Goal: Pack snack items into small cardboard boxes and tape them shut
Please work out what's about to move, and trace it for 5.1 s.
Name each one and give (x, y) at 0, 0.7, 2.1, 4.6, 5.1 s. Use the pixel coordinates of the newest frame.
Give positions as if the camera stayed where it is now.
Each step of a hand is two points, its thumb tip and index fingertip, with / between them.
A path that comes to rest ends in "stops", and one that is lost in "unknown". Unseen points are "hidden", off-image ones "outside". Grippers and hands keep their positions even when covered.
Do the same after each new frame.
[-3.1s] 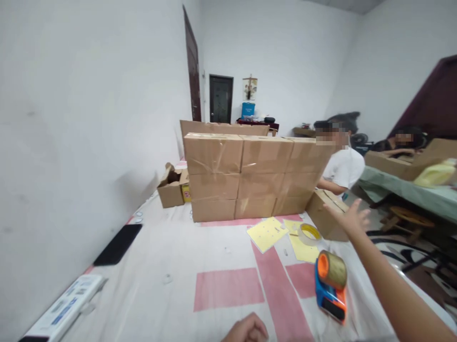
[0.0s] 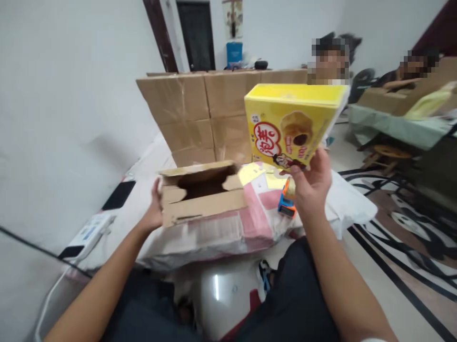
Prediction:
small brown cardboard box: (202, 195) (219, 202) (218, 209) (211, 204) (212, 201)
yellow snack box: (293, 126) (237, 170) (226, 185) (214, 198) (214, 197)
left hand: (184, 216)/(164, 178) (190, 230)/(197, 196) (188, 232)/(187, 215) unknown
right hand: (289, 168)/(307, 142) (260, 182)/(258, 158) (245, 190)/(234, 172) (235, 195)/(225, 183) (234, 189)/(226, 175)

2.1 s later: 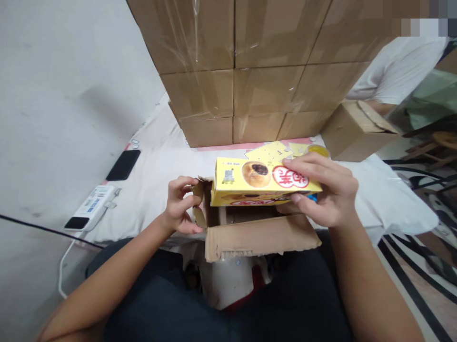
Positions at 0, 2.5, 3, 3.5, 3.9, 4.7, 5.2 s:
small brown cardboard box: (253, 226) (234, 206) (237, 203) (239, 205) (241, 201) (243, 198) (246, 199)
yellow snack box: (264, 181) (235, 189) (236, 189) (236, 189) (238, 188) (241, 181) (241, 181)
right hand: (290, 192)/(281, 163) (263, 187)/(251, 169) (263, 180)/(254, 160) (270, 180)/(255, 159) (277, 177)/(259, 157) (283, 173)/(273, 164) (291, 196)/(282, 161)

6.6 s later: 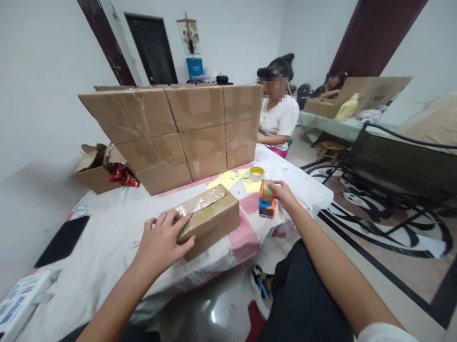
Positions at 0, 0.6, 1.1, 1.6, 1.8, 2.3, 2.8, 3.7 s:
small brown cardboard box: (204, 219) (202, 223) (210, 230) stops
blue and orange tape dispenser: (267, 199) (273, 206) (274, 220) (289, 210) (288, 211) (284, 212) (288, 214) (285, 217)
left hand: (190, 232)/(190, 215) (181, 230)/(184, 214) (263, 231)/(258, 224) (285, 225)/(276, 232) (281, 231)/(272, 235) (278, 232)/(271, 238) (281, 233)/(275, 240) (278, 236)/(273, 242)
right hand: (268, 185)/(272, 180) (267, 197)/(264, 193) (269, 205)/(260, 199) (286, 200)/(274, 205) (287, 197)/(274, 201) (288, 196)/(275, 192) (294, 197)/(281, 197) (291, 199)/(282, 202)

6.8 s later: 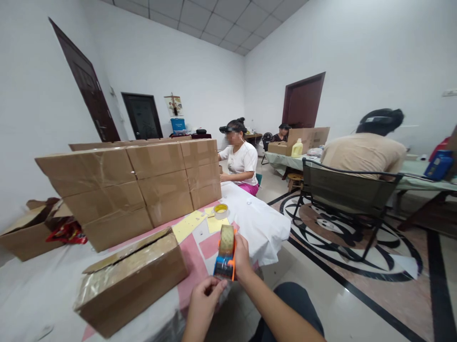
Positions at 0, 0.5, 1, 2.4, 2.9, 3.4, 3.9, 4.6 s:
small brown cardboard box: (133, 281) (133, 281) (133, 281) (133, 281) (133, 281) (136, 268) (138, 264) (140, 261)
blue and orange tape dispenser: (226, 253) (226, 253) (225, 254) hidden (221, 222) stops
strip of clear tape: (224, 292) (225, 292) (222, 294) hidden (155, 257) (131, 251) (138, 249) (133, 252)
left hand: (227, 280)/(222, 293) (228, 280)/(221, 296) (225, 281)/(226, 290) (186, 274)/(180, 259) (160, 278)/(137, 258) (135, 280)/(125, 244) (136, 281)/(133, 250) (136, 280)/(139, 251)

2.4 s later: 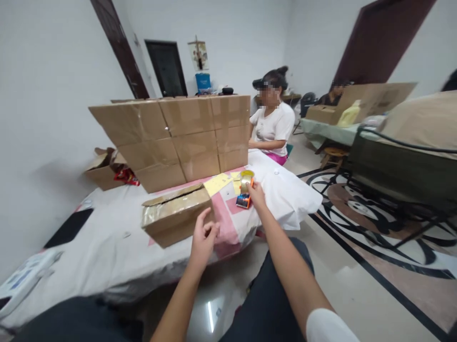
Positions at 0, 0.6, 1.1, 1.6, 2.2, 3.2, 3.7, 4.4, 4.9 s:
small brown cardboard box: (177, 214) (177, 214) (177, 210) (178, 207) (180, 206) (177, 206) (174, 202) (163, 202) (165, 203)
strip of clear tape: hidden (193, 205) (173, 197) (178, 197) (175, 198) (175, 197) (160, 194) stops
left hand: (219, 223)/(212, 211) (198, 222)/(179, 203) (178, 219)/(168, 191) (179, 219)/(175, 197) (178, 218)/(179, 198) (178, 216)/(181, 202) (171, 211)/(172, 200) (163, 213)/(163, 197) (162, 214)/(163, 200)

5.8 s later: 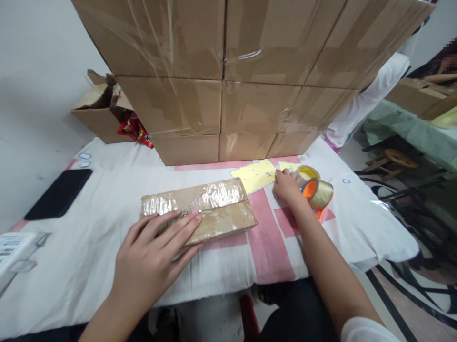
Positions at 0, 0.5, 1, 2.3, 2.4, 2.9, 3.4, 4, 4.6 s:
small metal pin: hidden hidden (253, 199) (243, 205) (243, 203) (243, 207) (241, 214) (238, 216) (236, 218)
left hand: (194, 241)/(200, 217) (194, 241)/(201, 217) (181, 239)/(189, 214) (188, 240)/(196, 215) (187, 239)/(195, 214) (185, 238)/(193, 213) (180, 237)/(190, 213) (172, 236)/(187, 214) (172, 236)/(187, 214)
right hand: (280, 180)/(276, 176) (282, 179)/(277, 176) (256, 199)/(256, 198) (250, 207)/(248, 209) (251, 207)/(248, 208) (248, 210)/(246, 213) (244, 226)/(239, 219) (242, 221)/(237, 218) (237, 220)/(234, 215)

